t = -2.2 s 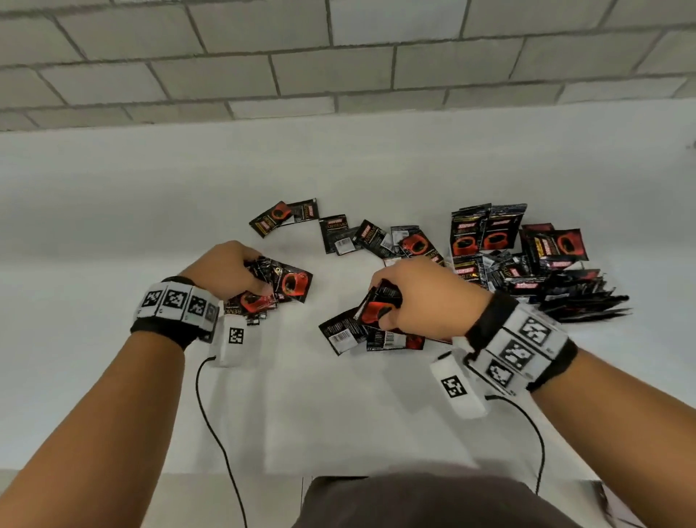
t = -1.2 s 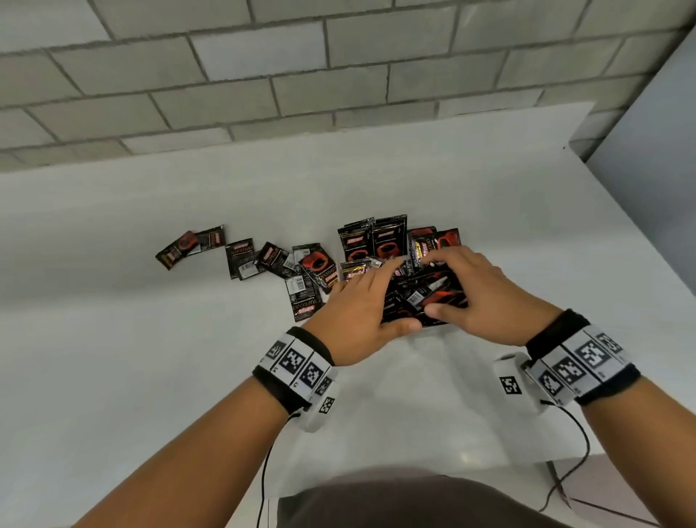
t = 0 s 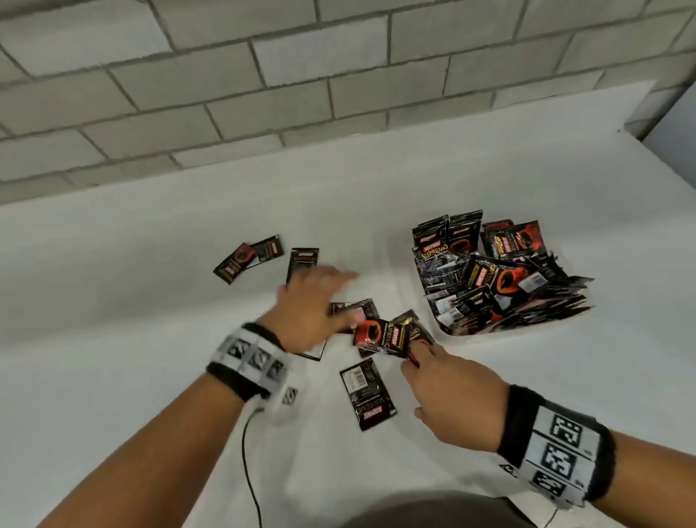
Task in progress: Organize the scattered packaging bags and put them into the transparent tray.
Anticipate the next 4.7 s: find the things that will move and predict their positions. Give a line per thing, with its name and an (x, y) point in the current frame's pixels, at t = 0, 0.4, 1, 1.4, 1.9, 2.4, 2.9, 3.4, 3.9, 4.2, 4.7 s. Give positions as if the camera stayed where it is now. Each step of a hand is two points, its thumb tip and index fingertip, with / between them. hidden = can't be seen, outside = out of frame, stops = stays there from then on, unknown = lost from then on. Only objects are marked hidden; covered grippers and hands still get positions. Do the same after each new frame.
small stack of black and red sachets: hidden hidden (311, 323) (306, 328) (334, 362) (314, 387) (269, 380) (332, 384) (321, 325) (325, 326) (487, 280)
small stack of black and red sachets: hidden hidden (356, 330) (374, 331) (390, 357) (381, 348) (385, 368) (368, 458) (392, 419) (468, 352) (542, 294)
black and red coffee sachet: (368, 393) (368, 393) (368, 393) (368, 393) (368, 393) (368, 393) (368, 393) (369, 462) hidden hidden hidden
black and red coffee sachet: hidden hidden hidden (312, 322) (312, 322) (312, 322) (312, 322) (312, 322) (326, 314) hidden hidden
left hand: (363, 313)/(355, 272) (317, 288)/(313, 268) (293, 350)/(303, 294) (287, 331)/(294, 326) (338, 363)/(321, 345) (315, 400)/(316, 383) (273, 386)/(272, 358) (326, 381)/(343, 365) (319, 333)/(321, 288) (321, 332)/(318, 303) (475, 290)/(473, 258)
right hand: (413, 403)/(405, 370) (380, 362)/(375, 353) (349, 336)/(347, 316) (377, 333)/(362, 316) (402, 369)/(392, 350) (383, 339)/(397, 336) (408, 370)/(389, 351) (393, 450)/(352, 431) (406, 414)/(388, 400) (482, 368)/(465, 344) (561, 307)/(545, 281)

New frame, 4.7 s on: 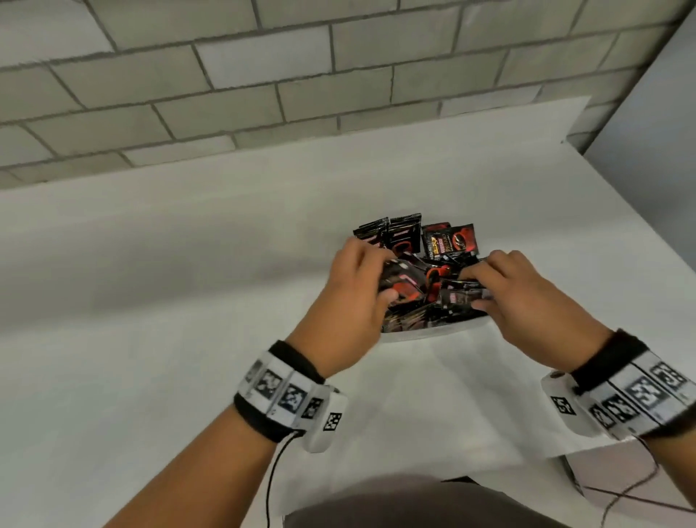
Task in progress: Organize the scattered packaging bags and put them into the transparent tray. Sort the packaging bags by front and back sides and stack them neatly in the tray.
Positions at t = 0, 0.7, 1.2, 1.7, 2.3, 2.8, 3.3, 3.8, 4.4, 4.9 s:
transparent tray of coffee sachets: (424, 283) (435, 280) (416, 301) (381, 349) stops
fanned bunch of black and red sachets: hidden hidden hidden hidden (366, 356) (373, 357) (368, 354) (363, 355) (333, 337) (310, 306)
left hand: (391, 288)/(391, 258) (401, 292)/(367, 239) (396, 314)/(365, 274) (318, 372)/(302, 320) (363, 400)/(342, 302) (375, 400)/(351, 327) (364, 379)/(355, 323) (363, 376)/(376, 313) (334, 335)/(325, 299) (307, 307)/(296, 274)
right hand: (478, 306)/(464, 281) (489, 298)/(479, 259) (470, 302)/(468, 281) (453, 350)/(446, 317) (392, 402)/(365, 334) (396, 391)/(373, 332) (391, 390)/(373, 339) (372, 310)/(354, 299) (405, 334)/(391, 328) (355, 359)/(336, 250)

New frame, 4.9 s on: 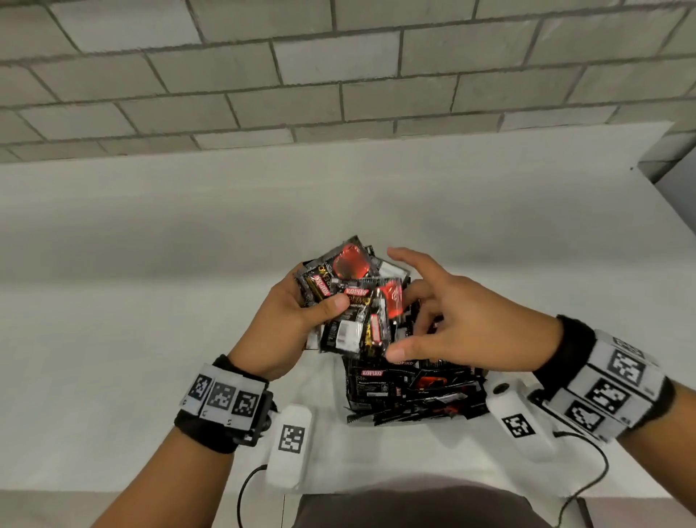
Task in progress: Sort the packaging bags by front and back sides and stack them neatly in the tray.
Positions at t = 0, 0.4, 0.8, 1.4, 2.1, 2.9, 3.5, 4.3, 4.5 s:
fanned bunch of black and red sachets: (350, 299) (366, 262) (310, 269) (286, 300) (343, 297) (310, 303) (274, 304) (279, 311) (284, 309)
black and red coffee sachet: hidden hidden hidden hidden hidden (390, 271) (363, 309) (371, 310) (375, 311)
left hand: (346, 300)/(339, 268) (368, 256)/(365, 235) (308, 267)/(300, 240) (282, 296)/(277, 266) (345, 292)/(340, 265) (316, 309)/(303, 275) (279, 306)/(268, 277) (285, 313)/(276, 283) (285, 312)/(278, 279)
right hand: (389, 356)/(383, 249) (357, 275)/(374, 208) (383, 272)/(379, 257) (364, 353)/(378, 351) (335, 329)/(356, 275) (387, 266)/(392, 256) (365, 312)/(370, 304) (362, 303)/(380, 290) (375, 267)/(385, 267)

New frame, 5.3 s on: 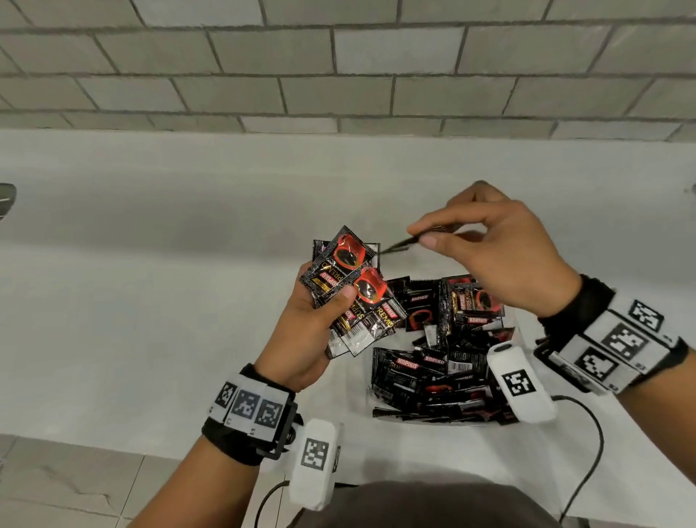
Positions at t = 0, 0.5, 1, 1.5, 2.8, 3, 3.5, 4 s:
fanned bunch of black and red sachets: (351, 292) (349, 293) (315, 289) (311, 298) (344, 292) (344, 292) (363, 294) (359, 295)
black and red coffee sachet: (411, 241) (389, 257) (414, 292) (402, 306) hidden hidden hidden hidden
black and red coffee sachet: hidden hidden hidden hidden (387, 297) (391, 294) (437, 291) (438, 237)
left hand: (352, 292)/(343, 265) (350, 293)/(342, 266) (317, 289)/(308, 263) (311, 297)/(303, 272) (347, 298)/(341, 264) (350, 295)/(346, 266) (364, 302)/(364, 267) (364, 298)/(361, 268)
right hand: (424, 238)/(414, 221) (426, 263)/(403, 253) (421, 280)/(411, 250) (397, 301)/(399, 297) (392, 293)/(388, 265) (394, 291)/(385, 264) (435, 292)/(407, 245) (447, 244)/(434, 206)

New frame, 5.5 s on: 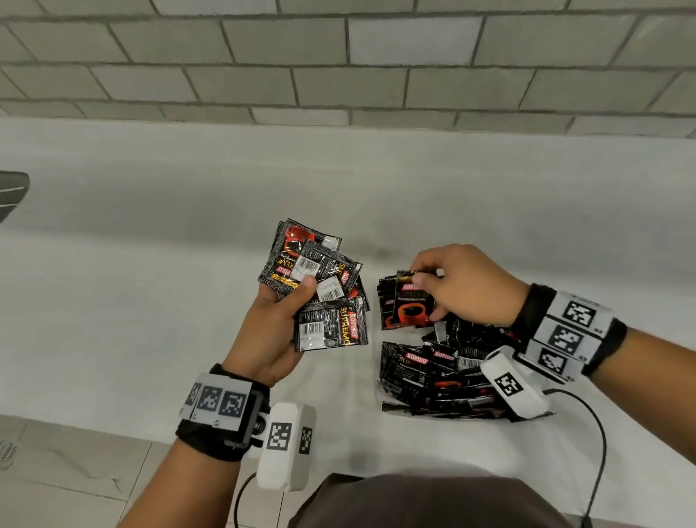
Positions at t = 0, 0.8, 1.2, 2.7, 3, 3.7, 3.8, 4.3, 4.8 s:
fanned bunch of black and red sachets: (315, 285) (318, 289) (324, 281) (335, 259) (338, 256) (396, 261) (394, 262) (407, 263) (390, 270)
black and red coffee sachet: (412, 299) (402, 304) (396, 308) hidden hidden hidden hidden hidden hidden
black and red coffee sachet: (332, 324) (333, 329) (345, 320) (402, 305) (403, 313) hidden hidden hidden hidden
black and red coffee sachet: hidden hidden hidden (348, 286) (350, 283) (412, 304) (418, 303) (448, 282) (452, 299)
left hand: (314, 282)/(309, 258) (316, 285)/(312, 264) (325, 276)/(317, 255) (338, 264)/(331, 240) (340, 262)/(335, 236) (406, 274)/(404, 250) (402, 274)/(399, 253) (421, 279)/(424, 256) (394, 286)/(398, 262)
right hand: (414, 274)/(408, 283) (403, 308)/(408, 295) (383, 275)/(408, 278) (409, 308)/(408, 298) (410, 301)/(414, 286) (420, 317)/(437, 276) (429, 317)/(441, 282) (455, 316)/(439, 293) (450, 296)/(453, 266)

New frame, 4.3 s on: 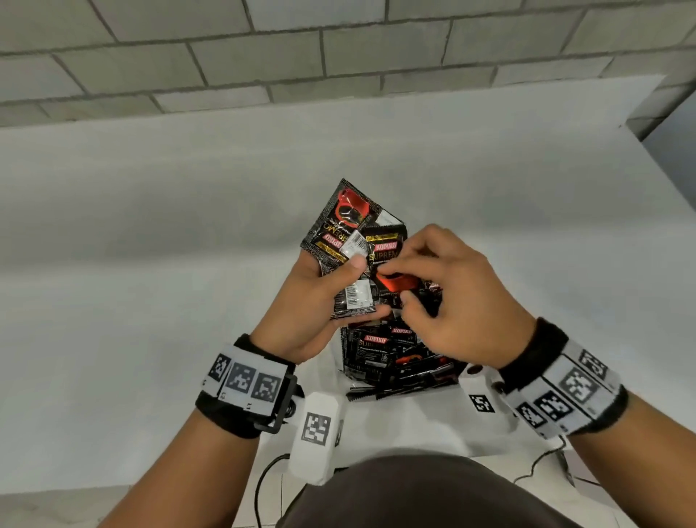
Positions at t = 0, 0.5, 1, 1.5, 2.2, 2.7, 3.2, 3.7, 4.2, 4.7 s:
fanned bunch of black and red sachets: (347, 246) (330, 256) (275, 261) (277, 259) (320, 255) (380, 268) (398, 265) (406, 275) (407, 286) (375, 263)
black and red coffee sachet: (390, 259) (397, 275) (359, 303) (353, 301) hidden hidden hidden hidden hidden hidden
black and red coffee sachet: hidden (349, 264) (299, 268) (299, 264) (339, 271) (400, 275) (434, 265) (459, 210) (431, 240) (458, 222)
left hand: (363, 260)/(364, 236) (337, 273)/(338, 246) (282, 272)/(280, 249) (283, 270)/(281, 247) (327, 273)/(330, 244) (388, 270)/(397, 252) (404, 270)/(408, 247) (409, 277)/(411, 256) (415, 278)/(419, 246) (374, 255)/(376, 227)
right hand: (403, 292)/(383, 271) (395, 273)/(393, 241) (362, 295)/(357, 282) (355, 291)/(361, 282) (351, 260)/(370, 219) (407, 266)/(395, 222) (429, 273)/(433, 242) (480, 218)/(475, 195) (448, 251)/(435, 234) (463, 232)/(490, 185)

